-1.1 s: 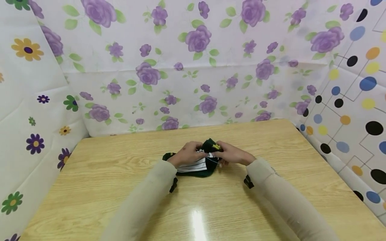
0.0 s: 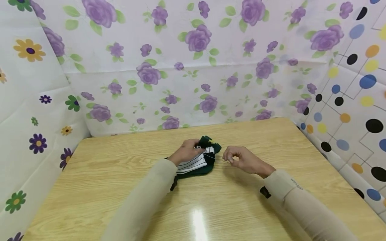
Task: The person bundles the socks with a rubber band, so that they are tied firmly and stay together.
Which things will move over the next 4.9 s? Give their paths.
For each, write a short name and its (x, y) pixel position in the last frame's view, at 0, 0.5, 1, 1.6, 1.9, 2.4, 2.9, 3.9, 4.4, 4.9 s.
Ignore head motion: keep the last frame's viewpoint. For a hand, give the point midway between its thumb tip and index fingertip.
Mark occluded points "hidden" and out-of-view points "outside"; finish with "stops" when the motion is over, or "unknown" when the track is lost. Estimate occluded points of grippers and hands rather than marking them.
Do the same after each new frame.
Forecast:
bunch of green and white striped socks: (197, 161) (197, 161) (198, 160) (198, 161) (199, 162) (199, 163) (198, 165) (198, 171) (202, 168) (205, 169)
thin rubber band: (215, 157) (219, 155) (223, 144) hidden hidden hidden hidden hidden hidden hidden
left hand: (203, 148) (201, 145) (198, 146) (201, 145) (202, 140) (208, 149) (207, 151) (209, 156) (194, 162) (208, 167)
right hand: (227, 160) (229, 154) (232, 139) (224, 143) (217, 150) (210, 151) (208, 153) (210, 157) (216, 152) (213, 152)

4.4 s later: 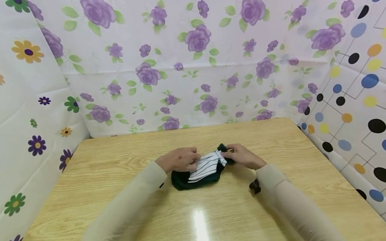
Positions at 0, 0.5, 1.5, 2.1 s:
bunch of green and white striped socks: (203, 169) (205, 170) (201, 176) (200, 178)
left hand: (194, 163) (208, 168) (204, 157) (204, 165)

